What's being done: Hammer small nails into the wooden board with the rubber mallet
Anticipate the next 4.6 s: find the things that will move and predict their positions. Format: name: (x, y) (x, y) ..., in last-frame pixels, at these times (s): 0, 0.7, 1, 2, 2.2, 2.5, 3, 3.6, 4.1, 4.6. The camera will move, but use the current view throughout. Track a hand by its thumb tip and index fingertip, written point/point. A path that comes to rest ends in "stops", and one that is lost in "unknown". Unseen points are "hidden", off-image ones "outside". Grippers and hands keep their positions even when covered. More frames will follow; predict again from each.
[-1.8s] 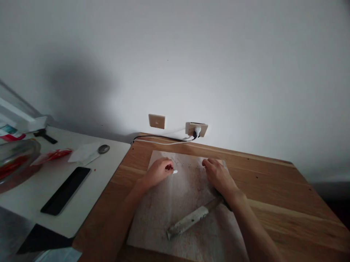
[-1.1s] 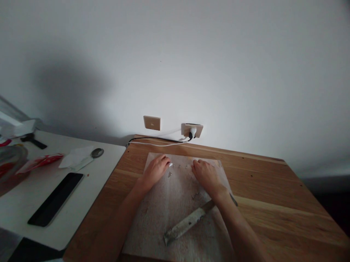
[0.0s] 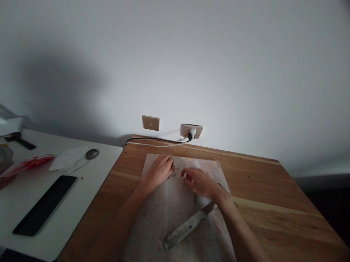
pale square wooden board: (181, 205) (181, 205) (181, 205) (181, 202) (181, 202) (181, 201) (180, 201) (187, 203) (150, 200) (134, 202)
left hand: (171, 165)/(172, 168) (150, 189)/(156, 182) (139, 203)/(147, 192) (138, 207)/(140, 195) (140, 205)/(141, 196) (140, 204)/(141, 196) (142, 205)/(143, 199) (146, 206)/(147, 199) (105, 199)/(107, 195) (86, 192)/(84, 188)
right hand: (185, 178)/(181, 177) (178, 172)/(179, 168) (175, 172)/(176, 167) (233, 237)/(234, 221) (234, 238)/(233, 221) (235, 240)/(232, 224) (232, 241)/(230, 226) (237, 245)/(236, 232) (195, 257)/(190, 240) (184, 242)/(176, 227)

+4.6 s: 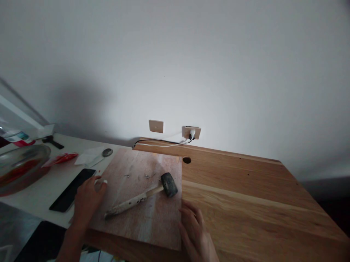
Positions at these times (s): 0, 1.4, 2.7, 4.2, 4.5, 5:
rubber mallet with black head and worn pale handle: (144, 196) (144, 196) (216, 227) (243, 240) (244, 237) (252, 226)
pale square wooden board: (141, 192) (196, 212) (194, 207) stops
small metal nail: hidden hidden hidden (179, 168) (186, 162) (221, 177)
left hand: (104, 180)/(101, 179) (157, 198)/(161, 191) (176, 190)/(182, 188) (176, 171)/(181, 171) (183, 164)/(189, 164) (216, 177)/(222, 179)
right hand: (184, 225)/(177, 212) (246, 232)/(240, 224) (219, 215)/(217, 213) (242, 236)/(240, 226) (243, 235)/(238, 234) (242, 220)/(247, 208)

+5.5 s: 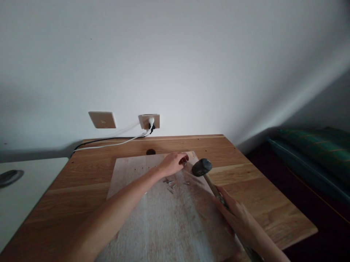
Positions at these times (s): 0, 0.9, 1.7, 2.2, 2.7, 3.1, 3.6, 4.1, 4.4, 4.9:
rubber mallet with black head and worn pale handle: (221, 199) (211, 185) (210, 183) (207, 178) (210, 174) stops
small metal nail: (186, 162) (183, 158) (183, 156) (182, 152) stops
left hand: (182, 164)/(188, 164) (179, 160)/(183, 157) (179, 159)/(184, 155) (177, 155)/(183, 151) stops
right hand: (213, 197)/(210, 189) (201, 175)/(199, 179) (197, 168)/(195, 172) (189, 166)/(191, 165) (193, 156)/(193, 160) (192, 157)/(192, 161) (192, 158)/(193, 162) (192, 159)/(192, 161) stops

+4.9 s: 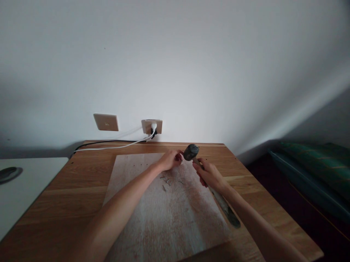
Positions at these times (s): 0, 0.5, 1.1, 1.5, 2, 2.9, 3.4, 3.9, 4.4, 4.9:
rubber mallet with black head and worn pale handle: (210, 183) (210, 184) (208, 184) (210, 184) (210, 185) (211, 184) (210, 186) (212, 195) stops
left hand: (178, 163)/(185, 158) (179, 163)/(185, 157) (178, 163)/(184, 157) (178, 162)/(185, 155) (177, 163)/(184, 155) (179, 163)/(185, 155) (178, 163)/(184, 156) (180, 164)/(184, 155) (179, 185)/(181, 182) (173, 156)/(178, 154)
right hand: (193, 164)/(194, 167) (192, 165)/(193, 168) (192, 165)/(192, 166) (192, 165)/(193, 168) (192, 166)/(192, 170) (193, 164)/(193, 167) (192, 167)/(192, 171) (197, 173)/(195, 176) (193, 175)/(194, 173) (193, 175)/(194, 174)

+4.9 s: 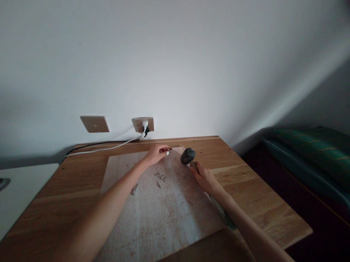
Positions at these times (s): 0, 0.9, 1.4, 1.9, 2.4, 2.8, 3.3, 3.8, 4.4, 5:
rubber mallet with black head and worn pale handle: (206, 186) (206, 185) (192, 176) (192, 177) (204, 191) (204, 195) (204, 197) (204, 196) (185, 178) (186, 180)
small metal nail: (170, 150) (168, 158) (166, 156) (166, 156) (166, 157) (166, 157) hidden hidden hidden hidden
small metal nail: hidden hidden hidden hidden hidden (160, 172) (158, 155) (162, 158) (160, 157) (159, 158)
left hand: (167, 153)/(171, 150) (166, 159)/(170, 159) (165, 159)/(171, 150) (164, 159)/(171, 150) (159, 167)/(164, 163) (154, 177)/(159, 179) (157, 159)/(159, 158) (160, 161)/(162, 160) (157, 161)/(164, 150) (157, 160)/(163, 151)
right hand: (187, 170)/(189, 169) (189, 166)/(189, 168) (176, 161)/(176, 165) (176, 162)/(176, 165) (185, 171)/(184, 176) (186, 176)/(185, 179) (186, 175)/(185, 178) (186, 176)/(186, 179) (170, 163)/(170, 166) (169, 165)/(170, 168)

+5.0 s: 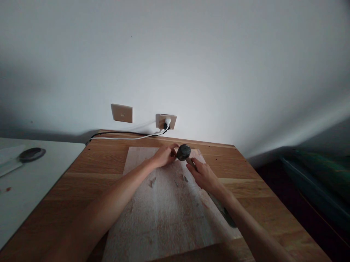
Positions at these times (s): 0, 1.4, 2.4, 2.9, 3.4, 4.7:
rubber mallet with black head and worn pale handle: (204, 183) (217, 201) (211, 194) (198, 180) (198, 179) (216, 201)
left hand: (174, 158)/(181, 150) (170, 157)/(172, 157) (168, 158)/(173, 158) (168, 158)/(177, 148) (167, 159)/(177, 148) (177, 161)/(183, 164)
right hand: (188, 165)/(188, 168) (200, 175)/(199, 179) (195, 172)/(192, 174) (182, 163)/(182, 165) (183, 161)/(181, 164) (201, 176)/(198, 179)

